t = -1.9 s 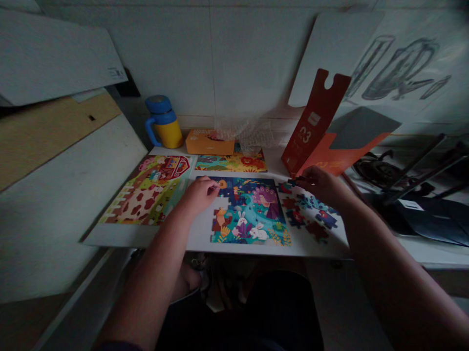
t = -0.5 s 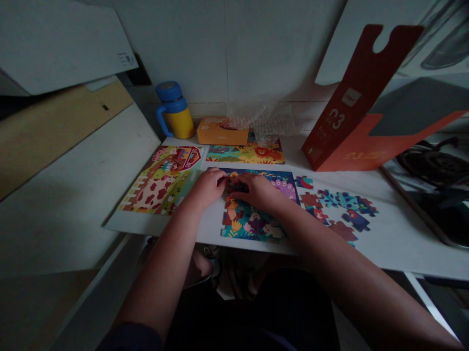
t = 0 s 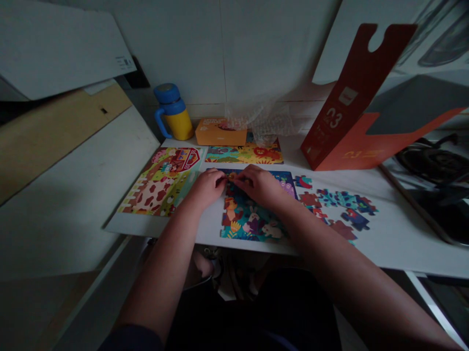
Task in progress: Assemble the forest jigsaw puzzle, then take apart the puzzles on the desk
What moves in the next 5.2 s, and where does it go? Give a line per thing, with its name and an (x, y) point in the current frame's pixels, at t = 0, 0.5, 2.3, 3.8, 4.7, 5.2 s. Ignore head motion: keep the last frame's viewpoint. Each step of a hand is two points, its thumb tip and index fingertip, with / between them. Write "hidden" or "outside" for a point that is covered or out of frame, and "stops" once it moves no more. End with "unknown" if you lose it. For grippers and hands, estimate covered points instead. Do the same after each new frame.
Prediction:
reddish-brown jigsaw piece: (343, 230) (343, 230) (345, 232) (269, 202) (213, 174) (219, 180)
left hand: (225, 180)/(228, 182) (232, 188)/(229, 188) (215, 163)/(216, 181) (237, 183)/(237, 190) (209, 166)/(211, 167) (218, 172)/(220, 173)
right hand: (237, 183)/(236, 182) (242, 191)/(242, 191) (358, 243)/(357, 235) (276, 206)/(275, 209) (265, 202)/(267, 208) (265, 202)/(267, 208)

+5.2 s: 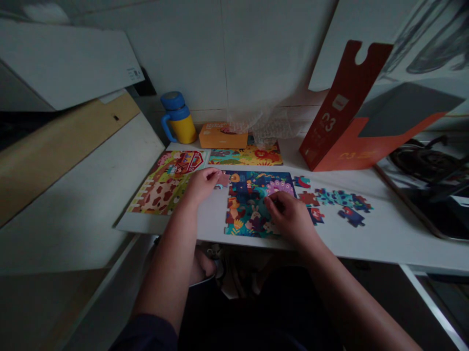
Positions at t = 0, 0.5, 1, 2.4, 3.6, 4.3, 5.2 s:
reddish-brown jigsaw piece: (223, 180) (225, 180) (228, 188) (225, 210) (221, 210) stops
brown bear-face jigsaw piece: (309, 199) (309, 199) (309, 199) (309, 199) (307, 198) (309, 196) (232, 193)
left hand: (221, 173)/(223, 174) (222, 173)/(223, 176) (228, 180)/(224, 186) (223, 204)/(220, 207) (215, 196)/(212, 205) (216, 197)/(212, 207) (225, 194)/(225, 198)
right hand: (266, 200)/(268, 206) (266, 200)/(268, 206) (266, 200)/(269, 207) (265, 201)/(266, 207) (306, 199)/(315, 197) (307, 200)/(317, 195) (243, 206)/(250, 203)

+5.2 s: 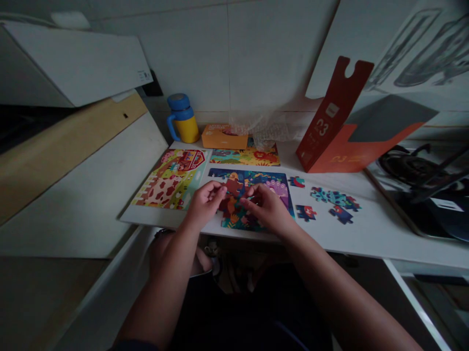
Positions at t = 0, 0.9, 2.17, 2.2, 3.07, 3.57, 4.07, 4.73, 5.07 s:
brown bear-face jigsaw piece: (233, 188) (222, 191) stops
dark blue patterned jigsaw piece: (353, 204) (353, 204) (353, 204) (353, 204) (353, 204) (352, 202) (338, 191) (233, 195) (211, 180)
left hand: (226, 189)/(226, 194) (217, 185)/(220, 186) (227, 195)/(225, 189) (227, 194)/(226, 189) (229, 196)/(220, 202) (227, 193)/(219, 200) (226, 191)/(217, 199) (233, 198)/(229, 200) (218, 179)/(217, 180)
right hand: (242, 200)/(248, 198) (253, 203)/(258, 207) (252, 205)/(256, 209) (252, 205)/(256, 209) (304, 195)/(306, 196) (343, 205)/(365, 216) (334, 190)/(339, 189) (237, 196)/(246, 196) (248, 198)/(252, 199)

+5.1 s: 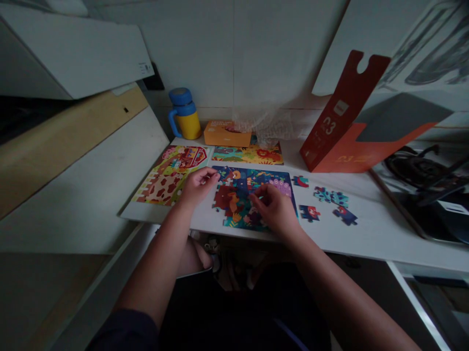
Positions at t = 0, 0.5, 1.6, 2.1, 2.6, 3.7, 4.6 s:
dark blue patterned jigsaw piece: (213, 178) (221, 177) (223, 181) stops
light blue leafy jigsaw piece: (322, 194) (322, 194) (322, 194) (322, 194) (324, 193) (271, 191) (246, 198)
left hand: (220, 177)/(219, 178) (224, 173)/(224, 171) (226, 179)/(227, 176) (227, 179)/(228, 178) (223, 176)/(225, 179) (222, 174)/(225, 176) (242, 194)/(242, 191)
right hand: (250, 197)/(255, 198) (256, 198)/(259, 200) (255, 199)/(259, 202) (264, 198)/(265, 198) (316, 195)/(327, 191) (264, 197)/(269, 190) (254, 201)/(251, 194)

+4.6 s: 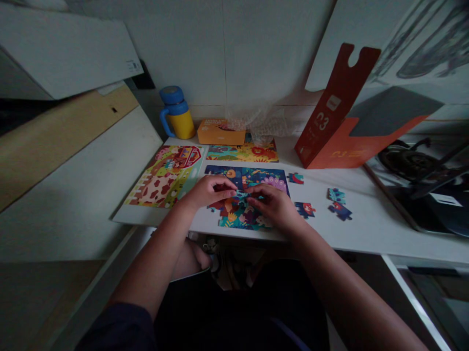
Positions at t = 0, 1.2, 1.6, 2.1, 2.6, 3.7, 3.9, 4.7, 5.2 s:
light blue leafy jigsaw piece: (240, 197) (208, 176) (209, 177) (208, 178) (208, 186) (208, 175) stops
left hand: (236, 193)/(236, 191) (205, 174)/(206, 170) (206, 175)/(207, 171) (206, 174)/(208, 172) (212, 179)/(208, 180) (206, 175)/(209, 169) (204, 173)/(206, 169) (198, 169)/(201, 164) (199, 173)/(205, 169)

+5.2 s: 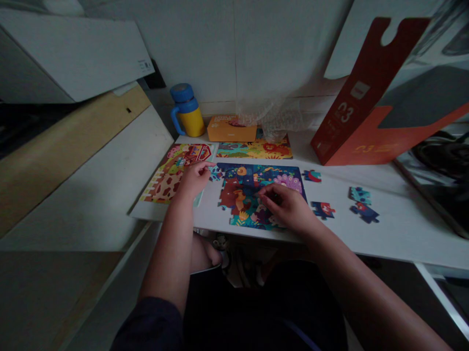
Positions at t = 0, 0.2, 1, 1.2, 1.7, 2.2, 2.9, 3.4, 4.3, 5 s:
light blue leafy jigsaw piece: (216, 174) (217, 175) (224, 212) stops
left hand: (209, 170)/(215, 166) (212, 171)/(216, 167) (220, 210)/(222, 203) (221, 213)/(225, 206) (221, 215)/(226, 209) (226, 221)/(230, 211) (228, 226)/(234, 213) (230, 227)/(236, 212) (226, 226)/(227, 209) (224, 224)/(225, 207)

